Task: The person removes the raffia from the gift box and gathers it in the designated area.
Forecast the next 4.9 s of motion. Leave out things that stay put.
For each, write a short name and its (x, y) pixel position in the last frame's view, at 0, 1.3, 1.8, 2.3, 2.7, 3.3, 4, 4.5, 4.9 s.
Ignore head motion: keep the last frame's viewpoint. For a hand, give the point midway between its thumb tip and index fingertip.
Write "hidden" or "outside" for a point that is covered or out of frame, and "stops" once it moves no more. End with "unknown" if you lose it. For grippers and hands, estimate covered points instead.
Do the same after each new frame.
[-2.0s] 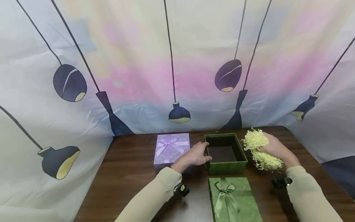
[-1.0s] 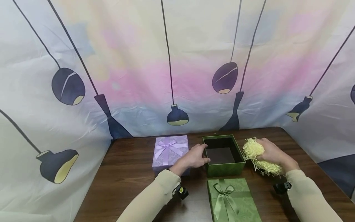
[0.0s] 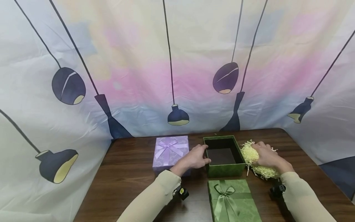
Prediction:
left hand: (205, 154) (205, 154) (205, 154) (205, 154) (205, 154) (205, 154) (194, 155) (183, 156) (174, 157)
right hand: (247, 155) (245, 158) (245, 158) (245, 156) (243, 154) (245, 145) (236, 139) (228, 141) (216, 143)

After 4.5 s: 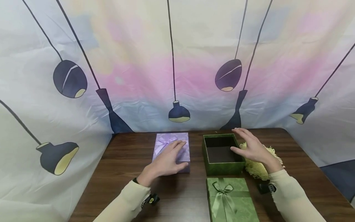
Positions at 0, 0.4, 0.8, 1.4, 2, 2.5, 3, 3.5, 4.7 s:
left hand: (183, 153) (174, 153) (168, 154) (160, 153) (153, 151) stops
right hand: (228, 139) (217, 141) (208, 142) (195, 144) (188, 146) (184, 147) (181, 150) stops

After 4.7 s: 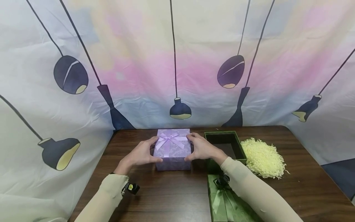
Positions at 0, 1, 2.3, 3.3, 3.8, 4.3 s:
purple gift box lid with bow: (173, 144) (174, 143) (174, 142) (174, 148) (174, 154) (174, 160)
left hand: (156, 148) (156, 147) (155, 147) (156, 155) (155, 162) (155, 167)
right hand: (181, 147) (182, 146) (183, 146) (185, 153) (185, 159) (187, 164)

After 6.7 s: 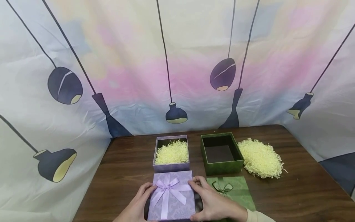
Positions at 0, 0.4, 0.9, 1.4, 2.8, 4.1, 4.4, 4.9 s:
right hand: (184, 199) (183, 202) (183, 204) (181, 206) (181, 206) (184, 162) (182, 155) (182, 151)

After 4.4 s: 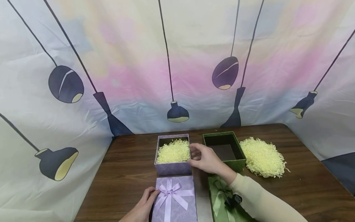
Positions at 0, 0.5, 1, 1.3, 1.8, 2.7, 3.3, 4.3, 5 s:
left hand: (156, 209) (156, 210) (156, 207) (156, 207) (157, 209) (157, 208) (157, 207) (165, 166) (175, 149)
right hand: (184, 154) (184, 149) stops

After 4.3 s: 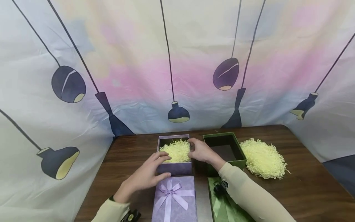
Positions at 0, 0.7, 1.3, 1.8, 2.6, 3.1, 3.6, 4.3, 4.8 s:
yellow raffia bunch: (175, 152) (175, 152) (181, 152) stops
left hand: (166, 167) (176, 149) (178, 151) (179, 152) (180, 156) (178, 157) stops

